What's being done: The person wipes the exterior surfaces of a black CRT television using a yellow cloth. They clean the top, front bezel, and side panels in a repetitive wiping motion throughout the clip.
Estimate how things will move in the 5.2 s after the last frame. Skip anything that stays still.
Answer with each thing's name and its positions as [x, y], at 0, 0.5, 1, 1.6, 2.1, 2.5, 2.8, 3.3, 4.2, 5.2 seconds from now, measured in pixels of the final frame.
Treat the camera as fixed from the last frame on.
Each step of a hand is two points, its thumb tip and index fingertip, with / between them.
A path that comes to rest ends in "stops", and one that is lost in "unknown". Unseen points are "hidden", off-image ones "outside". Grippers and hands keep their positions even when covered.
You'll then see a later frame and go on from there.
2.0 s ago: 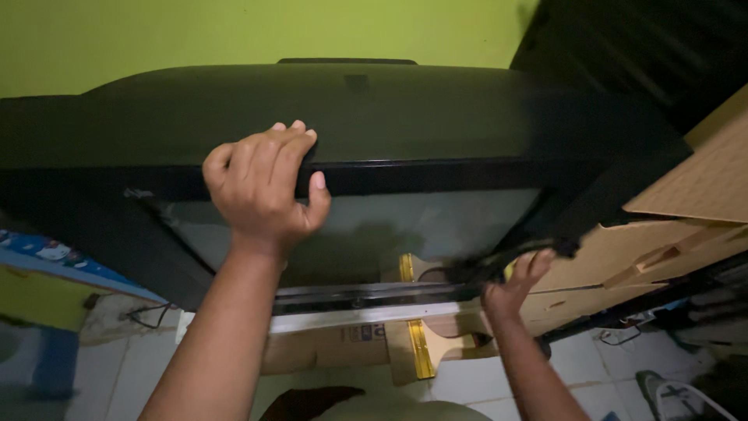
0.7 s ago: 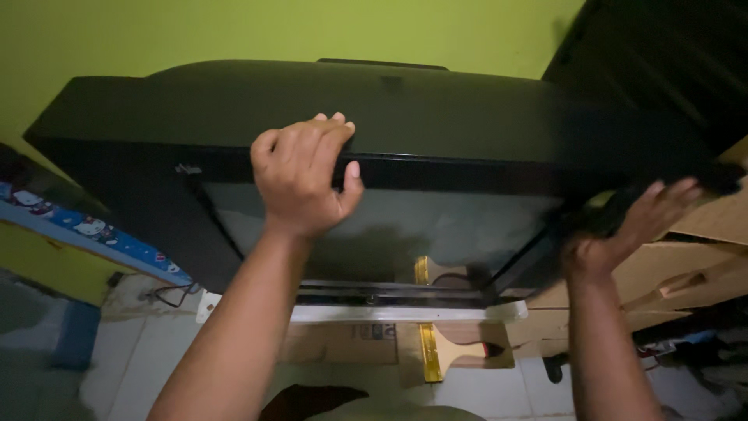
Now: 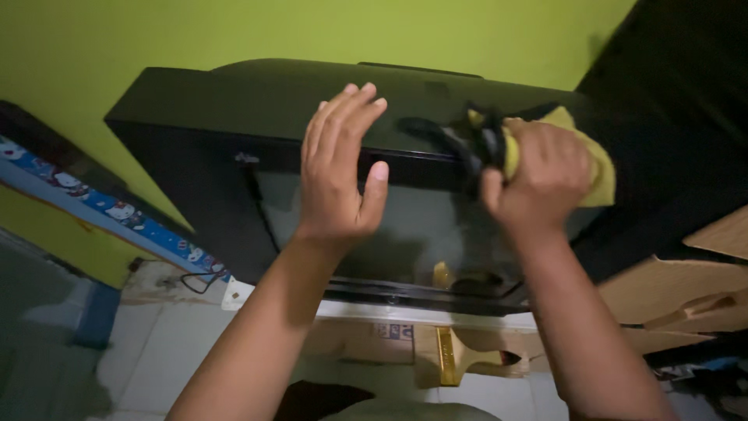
yellow cloth with black trim: [547, 152] [380, 126] [242, 108] [230, 117] [265, 233] [269, 276] [275, 259] [246, 177] [222, 134] [211, 129]
left hand: [380, 161]/[378, 101] [336, 174]/[326, 108] [227, 132]/[210, 87] [264, 135]/[221, 79] [281, 246]/[264, 230] [284, 290]/[266, 271] [281, 266]/[264, 245] [261, 184]/[223, 146] [229, 111]/[231, 82] [208, 84]/[234, 79]
right hand: [494, 164]/[519, 133] [309, 126]/[316, 105] [197, 128]/[194, 86] [391, 132]/[398, 108] [420, 162]/[440, 136] [419, 162]/[439, 138] [421, 159]/[446, 137] [437, 165]/[458, 139] [393, 154]/[406, 136] [390, 144]/[409, 136]

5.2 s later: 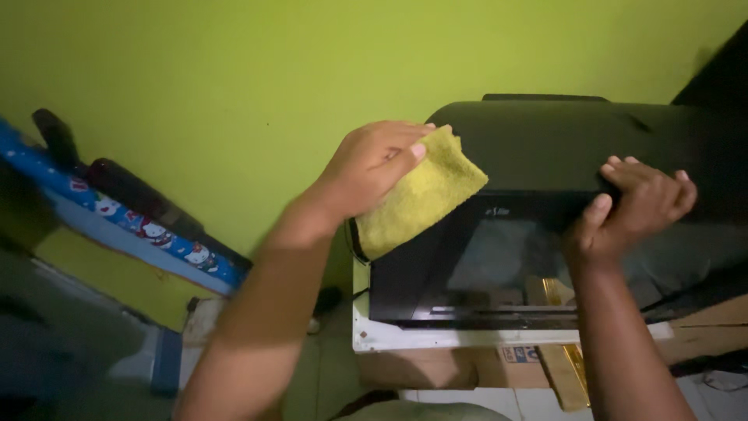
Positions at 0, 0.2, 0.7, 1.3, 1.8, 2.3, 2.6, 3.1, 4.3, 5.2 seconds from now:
yellow cloth with black trim: [411, 191] [412, 190] [411, 196] [389, 204] [364, 207] [360, 204] [358, 211] [355, 220] [386, 334] [393, 296]
left hand: [420, 148]/[428, 138] [408, 147]/[422, 152] [398, 159]/[419, 145] [376, 168]/[409, 156] [352, 174]/[395, 161] [345, 173]/[392, 163] [342, 177]/[391, 169] [341, 213]/[383, 183] [375, 333]/[391, 342] [387, 307]/[407, 263]
right hand: [605, 193]/[603, 179] [608, 191]/[608, 178] [607, 191]/[613, 183] [430, 204]/[454, 190] [421, 198]/[451, 199] [423, 206]/[447, 200] [415, 211]/[443, 202] [412, 194]/[439, 193] [386, 177]/[391, 177] [348, 170]/[392, 174]

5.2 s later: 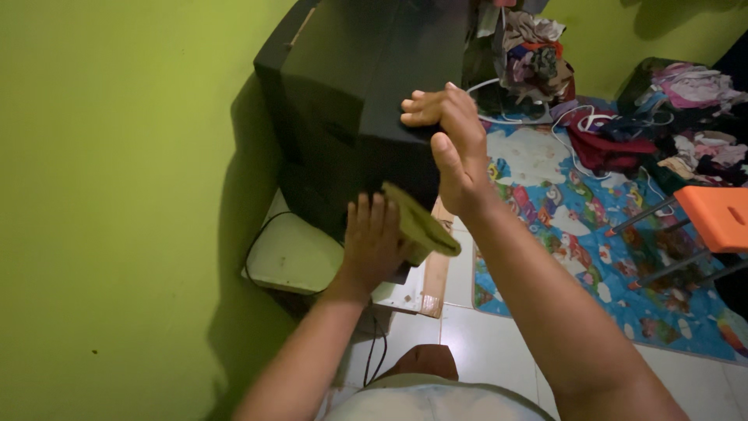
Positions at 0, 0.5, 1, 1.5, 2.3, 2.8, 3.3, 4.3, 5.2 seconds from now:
yellow cloth with black trim: [411, 227] [427, 141] [415, 229] [390, 273] [400, 247] [400, 170] [376, 189] [370, 263] [377, 177]
left hand: [414, 238]/[391, 201] [420, 152]/[393, 97] [406, 242]/[410, 219] [380, 300]/[395, 272] [407, 266]/[391, 236] [429, 192]/[361, 131] [393, 185]/[355, 150] [378, 273]/[360, 237] [404, 182]/[351, 137]
right hand: [436, 135]/[410, 122] [451, 134]/[418, 116] [445, 137]/[412, 120] [442, 135]/[414, 119] [445, 132]/[416, 117] [447, 134]/[413, 118] [436, 131]/[416, 115] [433, 123]/[417, 105] [421, 123]/[412, 115]

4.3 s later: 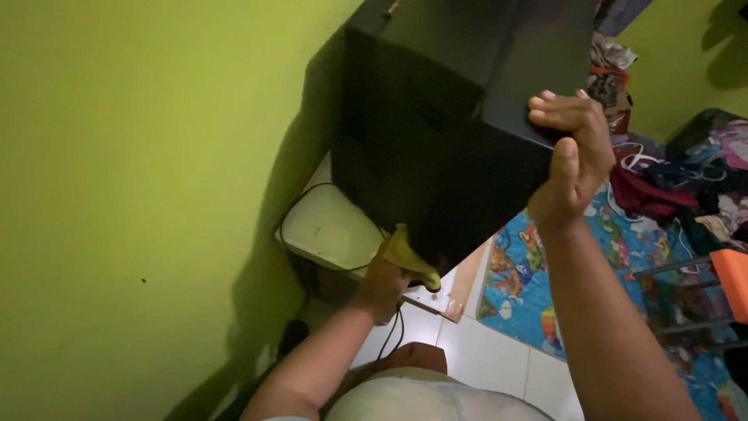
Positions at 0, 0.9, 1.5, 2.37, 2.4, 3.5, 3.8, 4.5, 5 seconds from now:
yellow cloth with black trim: [409, 257] [463, 177] [438, 213] [416, 248] [419, 245] [415, 111] [393, 129] [381, 192] [384, 126]
left hand: [415, 270]/[405, 229] [490, 189]/[449, 130] [463, 221]/[432, 173] [433, 244]/[429, 222] [438, 241]/[432, 219] [437, 111]/[402, 59] [402, 117]/[379, 85] [387, 193]/[375, 181] [384, 115]/[370, 99]
right hand: [568, 139]/[539, 117] [551, 135]/[527, 124] [550, 138]/[526, 123] [548, 135]/[526, 122] [548, 134]/[526, 123] [547, 143]/[526, 130] [543, 144]/[524, 133] [538, 139]/[522, 129] [539, 138]/[524, 129]

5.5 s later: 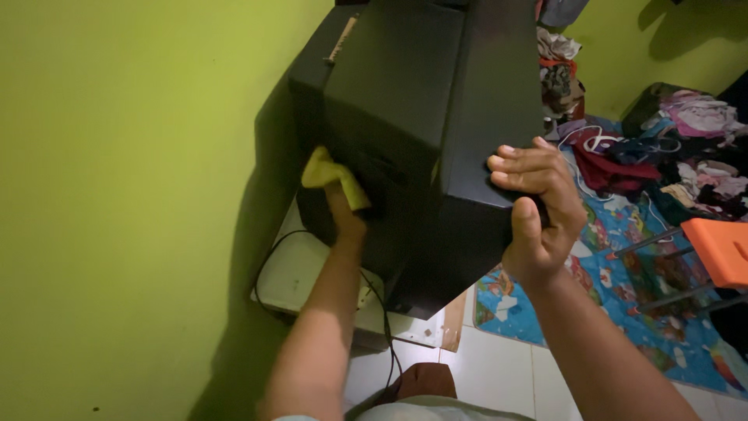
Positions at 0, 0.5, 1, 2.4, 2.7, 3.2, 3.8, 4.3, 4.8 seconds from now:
yellow cloth with black trim: [333, 177] [364, 219] [355, 152] [367, 184] [344, 145] [337, 204] [370, 223] [363, 163] [340, 163]
left hand: [340, 174]/[331, 164] [374, 221]/[360, 205] [364, 144]/[328, 110] [375, 182]/[342, 154] [352, 138]/[320, 109] [344, 199]/[330, 193] [380, 228]/[359, 210] [378, 159]/[338, 114] [346, 163]/[327, 146]
right hand: [521, 196]/[500, 180] [514, 193]/[496, 181] [518, 197]/[498, 182] [521, 203]/[501, 187] [525, 205]/[504, 188] [520, 202]/[499, 189] [523, 206]/[504, 189] [530, 210]/[507, 191] [527, 210]/[506, 194]

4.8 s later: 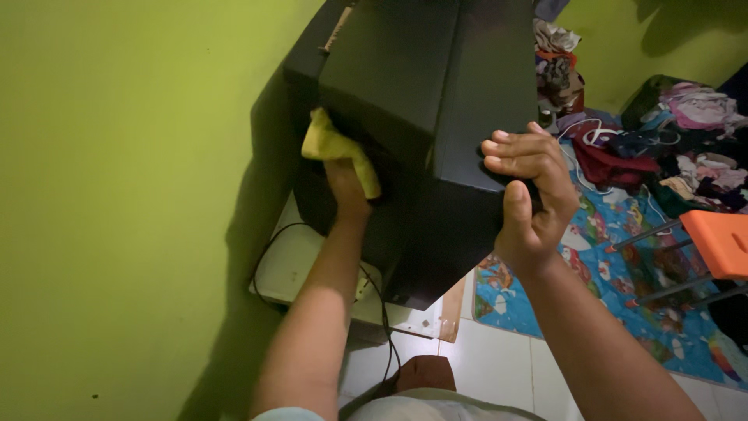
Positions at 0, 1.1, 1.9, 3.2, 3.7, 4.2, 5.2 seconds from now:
yellow cloth with black trim: [339, 149] [340, 82] [440, 145] [527, 157] [521, 158] [511, 168] [487, 147]
left hand: [345, 147]/[327, 132] [334, 80]/[336, 59] [423, 138]/[445, 111] [529, 170]/[515, 128] [526, 165]/[508, 129] [523, 180]/[500, 146] [510, 157]/[465, 145]
right hand: [511, 178]/[493, 167] [514, 184]/[494, 172] [521, 187]/[502, 171] [517, 125]/[499, 78] [507, 126]/[495, 80] [520, 123]/[486, 89] [486, 110]/[476, 75]

